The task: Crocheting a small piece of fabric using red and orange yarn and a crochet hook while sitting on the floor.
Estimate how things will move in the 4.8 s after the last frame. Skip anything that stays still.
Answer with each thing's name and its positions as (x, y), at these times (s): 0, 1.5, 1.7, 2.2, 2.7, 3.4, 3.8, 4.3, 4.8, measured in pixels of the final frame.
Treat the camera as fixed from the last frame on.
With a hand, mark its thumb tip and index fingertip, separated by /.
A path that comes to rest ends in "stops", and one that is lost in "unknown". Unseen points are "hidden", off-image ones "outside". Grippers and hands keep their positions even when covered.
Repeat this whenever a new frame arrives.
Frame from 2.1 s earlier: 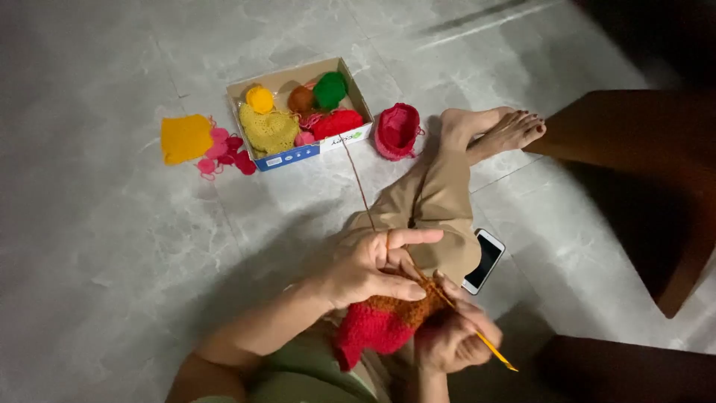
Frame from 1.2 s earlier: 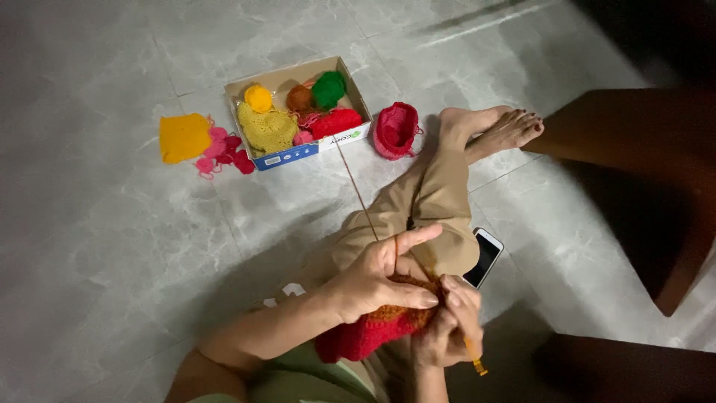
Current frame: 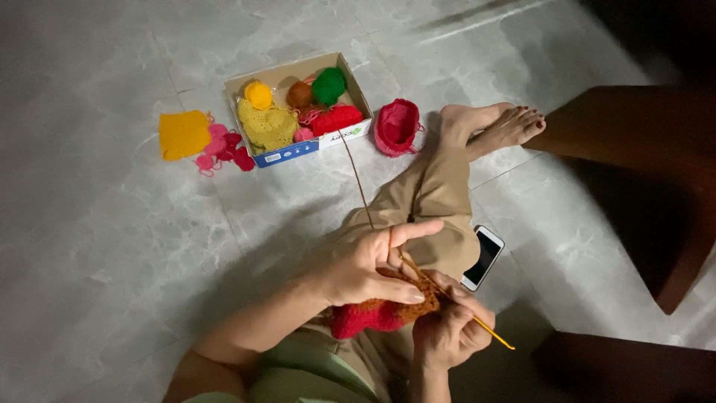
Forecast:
red and orange crochet piece: (383, 311) (391, 304) (391, 304) (395, 301) (385, 306) (395, 302) (385, 314) (381, 314) (391, 310)
gold crochet hook: (459, 302) (469, 287) (475, 294) (495, 318) (468, 325) (448, 290) (441, 295) (445, 301) (466, 301)
left hand: (410, 301)/(442, 227) (407, 288)/(431, 226) (406, 289)/(430, 232) (404, 279)/(424, 236) (407, 289)/(432, 235) (411, 280)/(426, 219) (416, 296)/(429, 214) (407, 300)/(430, 226) (421, 298)/(433, 227)
right hand: (465, 308)/(458, 297) (490, 293)/(472, 286) (496, 300)/(479, 290) (489, 309)/(480, 304) (468, 333)/(458, 314) (448, 289)/(447, 282) (445, 306)/(443, 295) (448, 309)/(445, 302) (473, 309)/(467, 295)

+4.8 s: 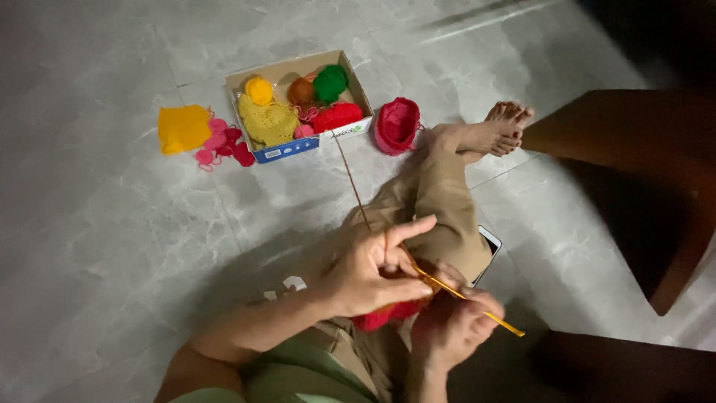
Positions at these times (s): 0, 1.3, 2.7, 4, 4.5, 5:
red and orange crochet piece: (392, 308) (382, 321) (383, 309) (384, 300) (392, 307) (382, 309)
gold crochet hook: (468, 300) (490, 300) (446, 279) (482, 317) (446, 291) (444, 288)
left hand: (422, 297)/(434, 225) (393, 302)/(443, 256) (399, 284)/(427, 223) (397, 274)/(414, 256) (423, 286)/(424, 211) (415, 290)/(428, 215)
right hand: (474, 308)/(468, 294) (510, 302)/(491, 295) (470, 286)/(462, 275) (488, 327)/(474, 308) (448, 293)/(445, 285) (443, 289)/(441, 280)

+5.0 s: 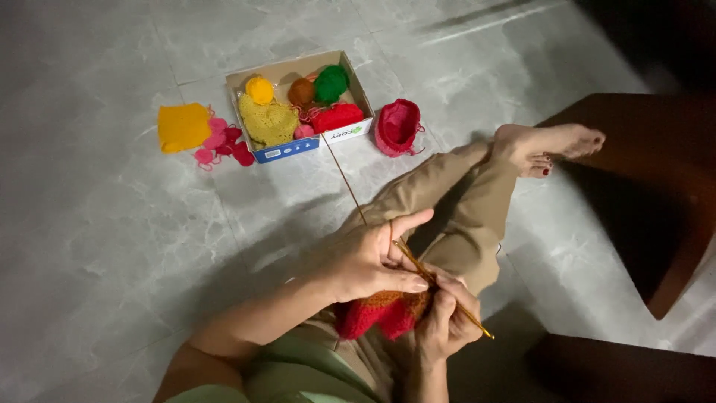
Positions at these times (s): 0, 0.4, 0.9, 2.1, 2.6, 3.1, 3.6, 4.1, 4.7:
red and orange crochet piece: (383, 309) (384, 304) (390, 287) (381, 308) (369, 301) (387, 307) (419, 334) (462, 292) (496, 258)
gold crochet hook: (444, 289) (440, 286) (466, 281) (441, 294) (473, 303) (446, 280) (469, 315) hidden hidden
left hand: (416, 290)/(430, 216) (416, 285)/(426, 211) (412, 268)/(417, 194) (415, 282)/(419, 205) (391, 283)/(428, 233) (418, 288)/(435, 221) (294, 231)/(289, 234) (274, 90)/(282, 107) (180, 172)/(177, 154)
right hand: (444, 289)/(441, 281) (438, 291)/(438, 276) (476, 282)/(477, 280) (432, 276)/(437, 268) (485, 308)/(474, 298) (451, 284)/(447, 278) (479, 320)/(477, 313) (505, 188)/(507, 182) (422, 240)/(436, 245)

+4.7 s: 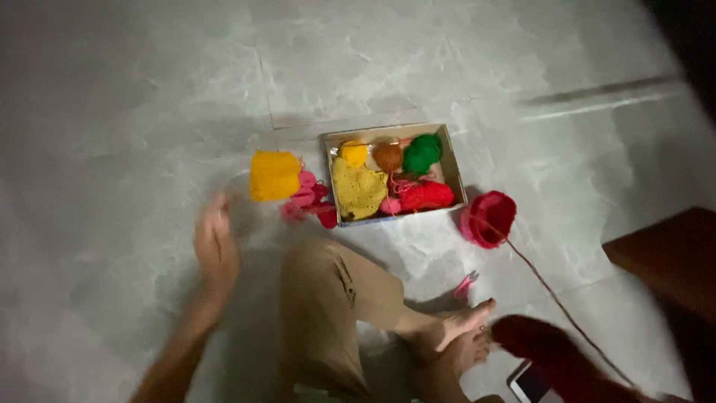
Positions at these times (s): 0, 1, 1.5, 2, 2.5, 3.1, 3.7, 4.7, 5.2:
red and orange crochet piece: (548, 358) (443, 328) outside outside outside outside outside outside outside
gold crochet hook: hidden (507, 294) (456, 391) outside outside outside outside outside outside
left hand: (225, 227)/(225, 205) (238, 282)/(233, 275) (235, 281)/(230, 272) (272, 316)/(275, 278) outside outside outside outside outside
right hand: (462, 313)/(477, 321) (480, 309)/(482, 318) (413, 388)/(404, 389) outside outside outside outside outside outside

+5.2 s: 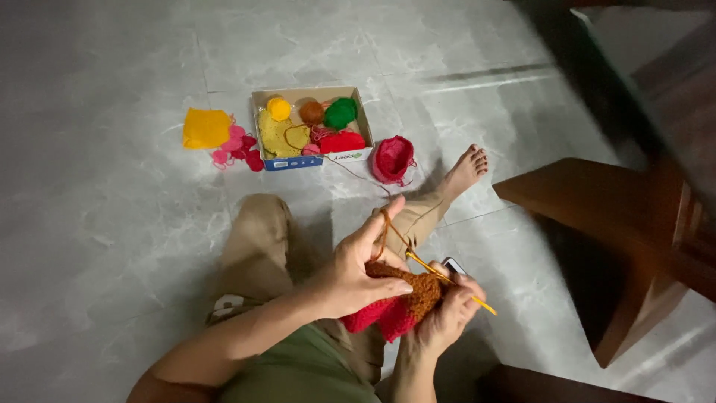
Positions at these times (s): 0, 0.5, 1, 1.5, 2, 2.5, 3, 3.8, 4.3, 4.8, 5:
red and orange crochet piece: (394, 303) (394, 306) (389, 306) (373, 315) (378, 303) (386, 291) (378, 299) (385, 303) (357, 299) (359, 305) (362, 311)
gold crochet hook: (452, 283) (456, 293) (463, 292) (431, 316) (453, 290) (438, 293) (469, 297) (449, 291) (464, 292) (470, 293) (457, 282)
left hand: (401, 294)/(402, 200) (402, 297)/(414, 214) (394, 289)/(417, 225) (406, 299)/(419, 227) (393, 279)/(411, 238) (406, 285)/(404, 192) (394, 278)/(413, 212) (409, 287)/(421, 210) (387, 287)/(427, 238) (393, 289)/(425, 239) (389, 285)/(426, 247)
right hand: (464, 293)/(461, 281) (468, 309)/(468, 299) (481, 296)/(470, 289) (437, 321)/(432, 307) (467, 297)/(455, 292) (439, 297)/(442, 286) (487, 306)/(476, 294) (457, 302)/(453, 289) (481, 294)/(467, 287) (483, 293)/(471, 288) (472, 281)/(466, 279)

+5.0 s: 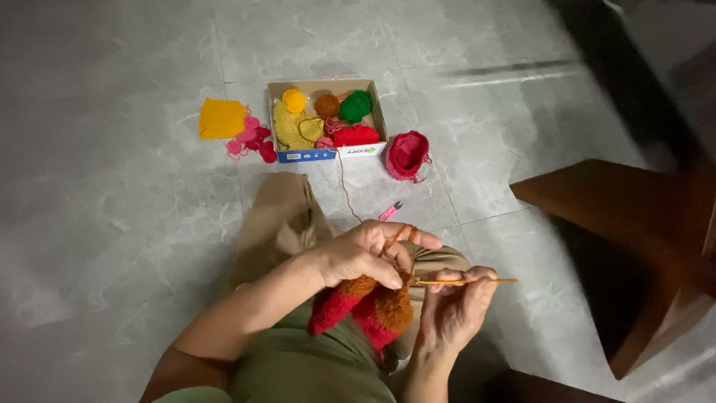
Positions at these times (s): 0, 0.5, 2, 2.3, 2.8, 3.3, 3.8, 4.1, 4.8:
red and orange crochet piece: (367, 306) (400, 275) (391, 296) (394, 293) (379, 296) (379, 294) (392, 293) (369, 308) (379, 301)
gold crochet hook: (465, 281) (444, 288) (469, 286) (472, 293) (432, 302) (477, 310) (440, 282) (426, 282) (450, 286)
left hand: (395, 281)/(435, 244) (400, 274)/(418, 216) (393, 270)/(429, 238) (390, 267)/(426, 236) (414, 277)/(426, 220) (398, 276)/(412, 262) (410, 272)/(415, 194) (409, 281)/(414, 195) (415, 275)/(422, 211)
right hand: (482, 281)/(475, 278) (440, 285)/(445, 272) (483, 289)/(471, 287) (473, 293)/(461, 288) (427, 301)/(430, 287) (488, 315)/(479, 305) (445, 288)/(442, 280) (427, 292)/(433, 280) (454, 290)/(454, 282)

